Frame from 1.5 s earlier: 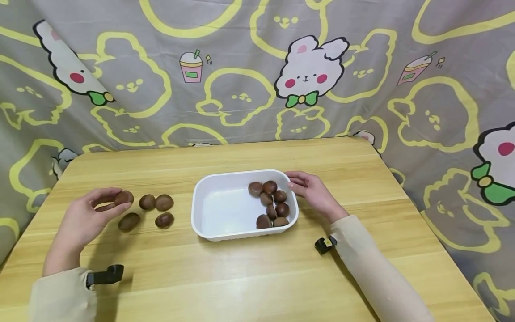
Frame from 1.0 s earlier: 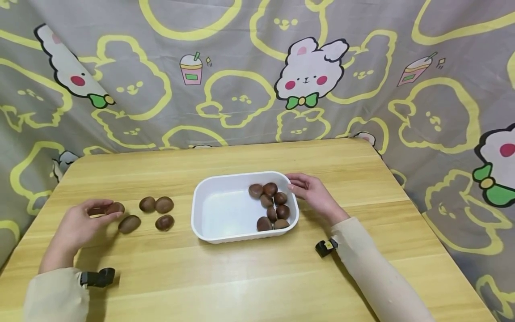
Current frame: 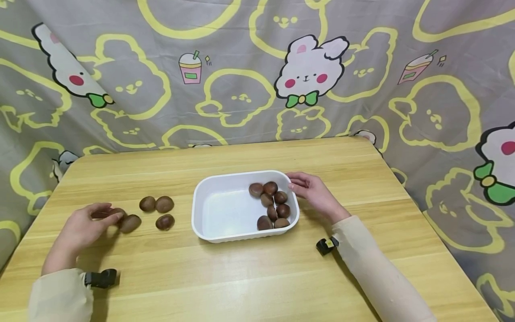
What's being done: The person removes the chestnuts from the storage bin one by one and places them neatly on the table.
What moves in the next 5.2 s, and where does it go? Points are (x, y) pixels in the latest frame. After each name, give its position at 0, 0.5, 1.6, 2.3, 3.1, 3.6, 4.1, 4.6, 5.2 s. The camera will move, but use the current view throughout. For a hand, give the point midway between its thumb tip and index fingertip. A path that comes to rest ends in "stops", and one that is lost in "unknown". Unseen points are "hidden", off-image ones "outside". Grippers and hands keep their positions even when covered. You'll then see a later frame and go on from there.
brown chestnut: (265, 223) (265, 223) (265, 223) (265, 223) (265, 222) (264, 223) (257, 219) (247, 213) (228, 204)
left hand: (113, 210) (118, 197) (231, 202) (264, 218) (266, 223) (264, 225) (259, 220) (246, 212) (228, 204)

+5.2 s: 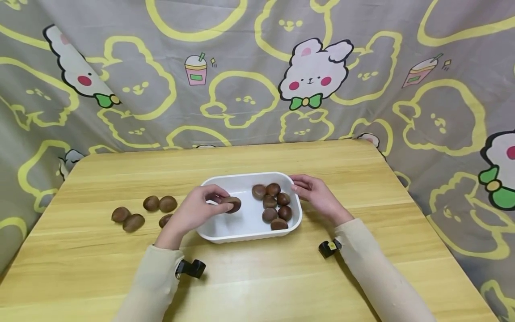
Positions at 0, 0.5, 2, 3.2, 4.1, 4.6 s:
brown chestnut: (231, 205) (215, 199) (150, 227) (149, 243) stops
left hand: (231, 204) (213, 198) (143, 224) (143, 241) (142, 240) (145, 220)

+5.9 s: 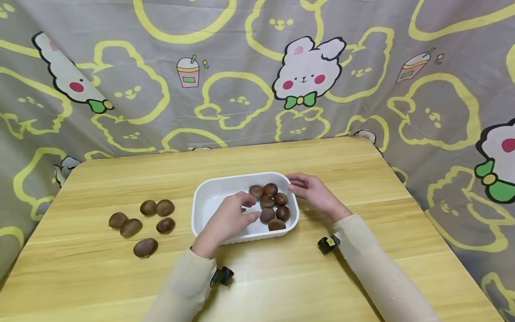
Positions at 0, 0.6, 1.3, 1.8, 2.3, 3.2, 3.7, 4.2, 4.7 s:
brown chestnut: (267, 216) (268, 215) (268, 215) (269, 216) (267, 217) (250, 204) (232, 205) (212, 205) (176, 210)
left hand: (259, 210) (266, 220) (266, 216) (266, 217) (265, 216) (248, 203) (231, 204) (209, 204) (170, 208)

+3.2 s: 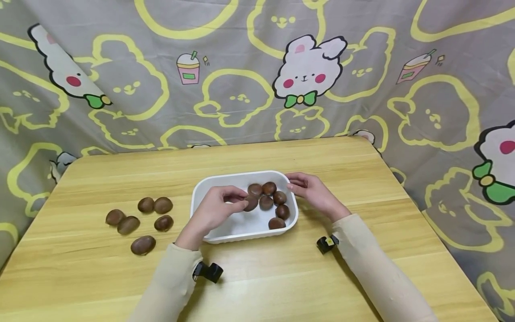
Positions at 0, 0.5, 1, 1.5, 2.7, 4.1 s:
brown chestnut: (250, 203) (232, 203) (211, 204) (175, 208) (109, 241) (108, 242)
left hand: (248, 202) (231, 202) (208, 203) (169, 206) (104, 243) (116, 206)

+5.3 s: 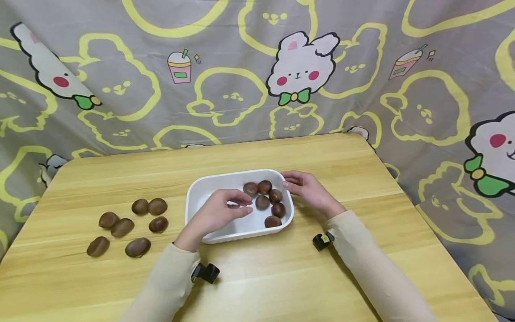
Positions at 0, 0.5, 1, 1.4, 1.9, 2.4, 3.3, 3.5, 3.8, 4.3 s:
brown chestnut: (273, 222) (273, 222) (273, 221) (272, 222) (272, 222) (260, 213) (232, 200) (224, 198) (211, 195) (184, 196)
left hand: (251, 207) (272, 220) (274, 224) (272, 224) (271, 224) (260, 212) (230, 200) (222, 198) (207, 194) (179, 194)

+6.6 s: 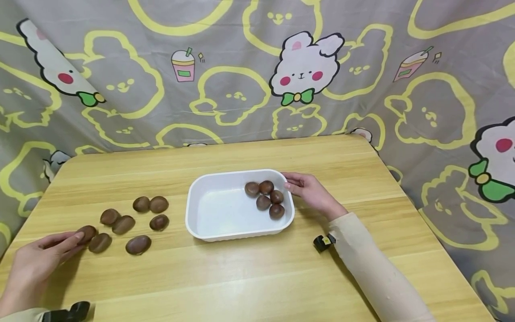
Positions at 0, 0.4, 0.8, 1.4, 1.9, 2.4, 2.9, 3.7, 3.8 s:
left hand: (80, 235) (79, 234) (64, 231) (135, 194) (227, 193) (273, 206) (279, 213) stops

